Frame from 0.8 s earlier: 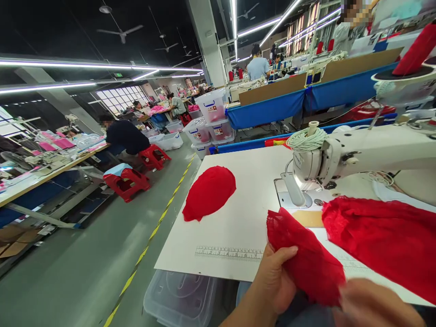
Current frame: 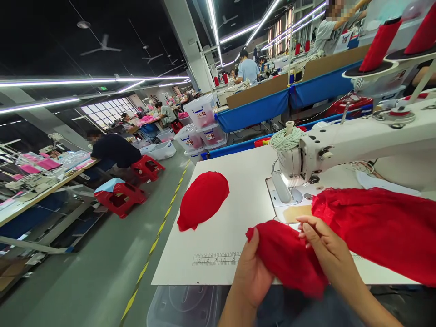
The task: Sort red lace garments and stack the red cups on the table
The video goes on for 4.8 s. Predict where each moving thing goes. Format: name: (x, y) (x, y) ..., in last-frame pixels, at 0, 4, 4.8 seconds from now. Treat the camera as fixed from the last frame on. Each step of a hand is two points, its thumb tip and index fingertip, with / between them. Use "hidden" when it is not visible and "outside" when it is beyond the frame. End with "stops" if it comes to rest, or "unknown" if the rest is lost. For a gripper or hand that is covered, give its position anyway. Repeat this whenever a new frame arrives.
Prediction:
red lace bra cup: (287, 256) (404, 233) (404, 233)
red lace bra cup: (203, 199) (242, 221) (265, 259)
left hand: (263, 230)/(273, 227) (241, 221)/(242, 227) (268, 236)/(272, 245)

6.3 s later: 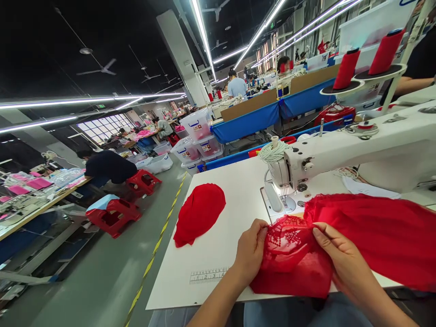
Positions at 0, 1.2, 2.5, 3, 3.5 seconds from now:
red lace bra cup: (292, 257) (300, 269) (260, 252) (261, 258) (263, 266)
left hand: (270, 231)/(270, 236) outside (241, 213)/(245, 226) unknown

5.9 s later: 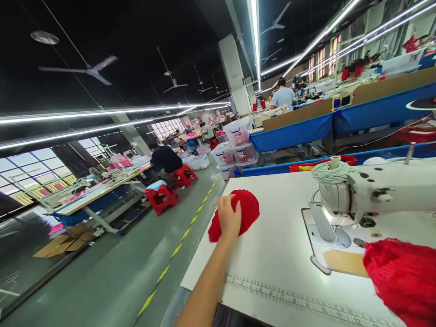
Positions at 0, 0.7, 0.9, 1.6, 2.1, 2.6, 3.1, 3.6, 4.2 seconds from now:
red lace bra cup: (237, 213) (264, 237) (295, 301) (336, 326) (335, 317) (329, 317) (343, 308) (332, 292) (326, 281)
left hand: (240, 207)/(241, 202) (251, 210)/(253, 221) (268, 244)/(268, 254) (320, 240)/(328, 225) (302, 229)/(299, 216) (320, 271)/(320, 278) outside unknown

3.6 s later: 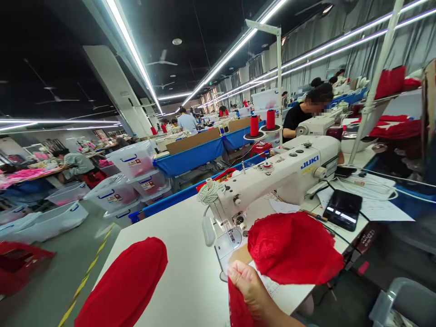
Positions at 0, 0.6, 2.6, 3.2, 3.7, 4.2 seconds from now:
red lace bra cup: (239, 307) (219, 308) (209, 312) (218, 298) (217, 289) outside
right hand: (227, 265)/(236, 280) (266, 278)/(238, 296) (251, 291)/(240, 315) (253, 273)/(260, 295) (246, 275)/(260, 290) unknown

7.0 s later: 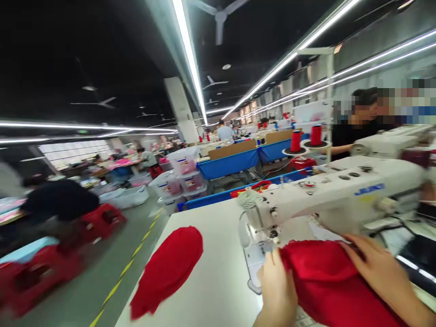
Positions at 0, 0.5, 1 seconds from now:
red lace bra cup: (330, 282) (294, 280) (294, 280)
red lace bra cup: (168, 269) (179, 263) (218, 288)
left hand: (292, 272)/(288, 257) (169, 242)/(167, 246) (218, 288)/(217, 306)

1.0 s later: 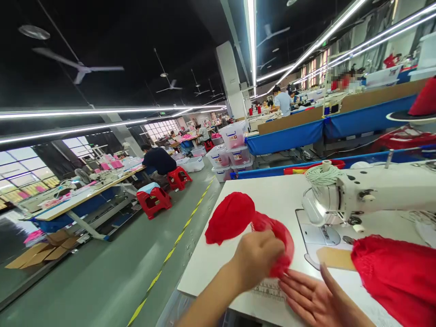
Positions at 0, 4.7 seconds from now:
red lace bra cup: (276, 243) (309, 271)
left hand: (279, 244)/(277, 256) (315, 265)/(309, 249)

